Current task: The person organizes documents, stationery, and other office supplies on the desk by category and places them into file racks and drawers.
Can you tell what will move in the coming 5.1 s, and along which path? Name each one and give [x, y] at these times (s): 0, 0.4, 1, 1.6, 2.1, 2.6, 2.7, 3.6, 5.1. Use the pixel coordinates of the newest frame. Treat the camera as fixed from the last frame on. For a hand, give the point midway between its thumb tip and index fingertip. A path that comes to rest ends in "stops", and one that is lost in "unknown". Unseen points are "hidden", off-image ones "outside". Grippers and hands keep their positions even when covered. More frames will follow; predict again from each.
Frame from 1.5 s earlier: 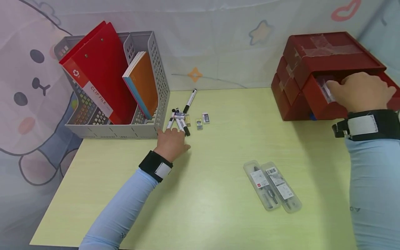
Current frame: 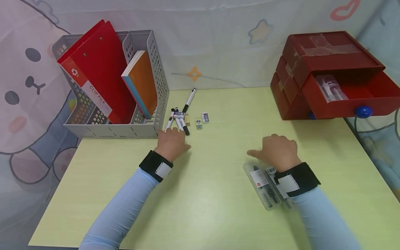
clear compass case with red logo label: [261, 185] [259, 186] [241, 170] [224, 160] [217, 152] [221, 142] [222, 140] [278, 97] hidden
left hand: [192, 141] [192, 142] [194, 144] [211, 147] [217, 148] [213, 140] [213, 139] [193, 141] [194, 142]
right hand: [258, 151] [251, 164] [239, 165] [229, 160] [226, 153] [233, 145] [234, 145] [284, 110] unknown

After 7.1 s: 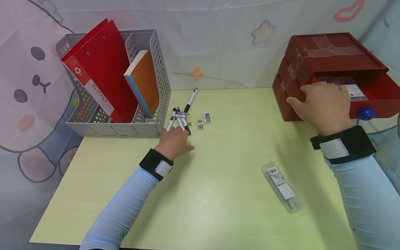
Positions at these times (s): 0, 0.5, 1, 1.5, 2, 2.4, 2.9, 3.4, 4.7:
clear compass case with barcode label: [282, 187] [282, 187] [280, 187] [258, 159] [254, 156] [226, 152] [221, 148] [230, 137] [343, 82]
left hand: [196, 142] [196, 142] [197, 142] [198, 142] [201, 141] [217, 146] [218, 147] [208, 136] [197, 141]
right hand: [294, 99] [272, 133] [266, 165] [258, 156] [259, 158] [228, 151] [230, 151] [240, 141] [346, 96]

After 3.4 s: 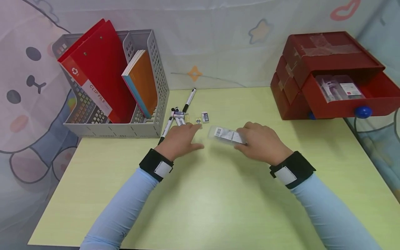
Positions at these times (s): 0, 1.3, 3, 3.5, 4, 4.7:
clear compass case with barcode label: [229, 136] [341, 81] hidden hidden [370, 81] [370, 81]
left hand: [207, 136] [196, 141] [195, 142] [196, 142] stops
right hand: [239, 140] [343, 94] unknown

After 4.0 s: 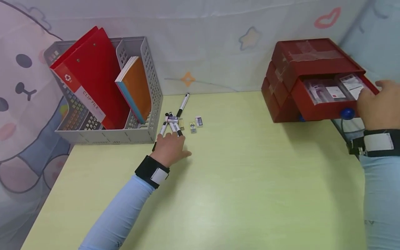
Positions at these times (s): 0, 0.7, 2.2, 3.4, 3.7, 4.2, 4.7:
red top drawer with blue knob: [336, 102] [337, 96] [326, 82] stops
red middle drawer with blue knob: [291, 106] [291, 106] [311, 101] [321, 112] [322, 115] stops
left hand: [193, 146] [192, 147] [188, 148] [187, 149] [185, 148] [183, 149] [178, 145]

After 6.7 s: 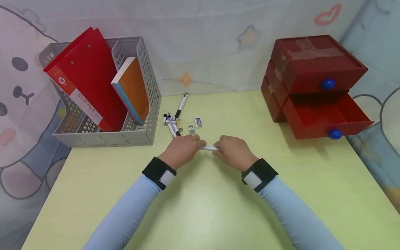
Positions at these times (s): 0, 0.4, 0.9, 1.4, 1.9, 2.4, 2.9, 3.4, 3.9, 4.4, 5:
white marker with black cap: [209, 148] [211, 145] [250, 115] [311, 105] [303, 109] hidden hidden hidden hidden hidden hidden
white marker with black cap: [171, 128] [171, 128] [171, 128] [171, 128] [171, 128] [171, 128] [171, 128] [171, 128] [167, 120] [170, 121] [168, 118]
left hand: [207, 146] [206, 144] [184, 139] [183, 147] [182, 147] [180, 147] [180, 144] [181, 136] [181, 134] [176, 137] [174, 130]
right hand: [219, 150] [223, 146] [259, 125] [311, 119] [308, 120] [300, 121] [299, 120] [281, 111] [254, 127] [251, 130] [247, 131]

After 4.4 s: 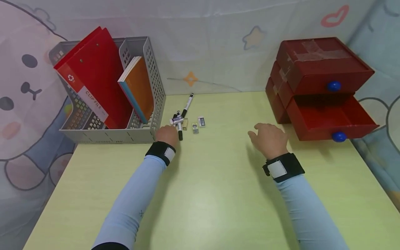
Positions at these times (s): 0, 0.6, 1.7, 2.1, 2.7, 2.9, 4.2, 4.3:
white marker with black cap: [176, 119] [173, 117] [215, 139] [235, 128] [309, 106] [322, 109] hidden hidden
left hand: [180, 136] [178, 129] [211, 136] [201, 130] [187, 140] [187, 147] [183, 141] [182, 139]
right hand: [254, 130] [251, 132] [228, 142] [246, 134] [313, 120] [326, 124] [307, 122] [306, 121]

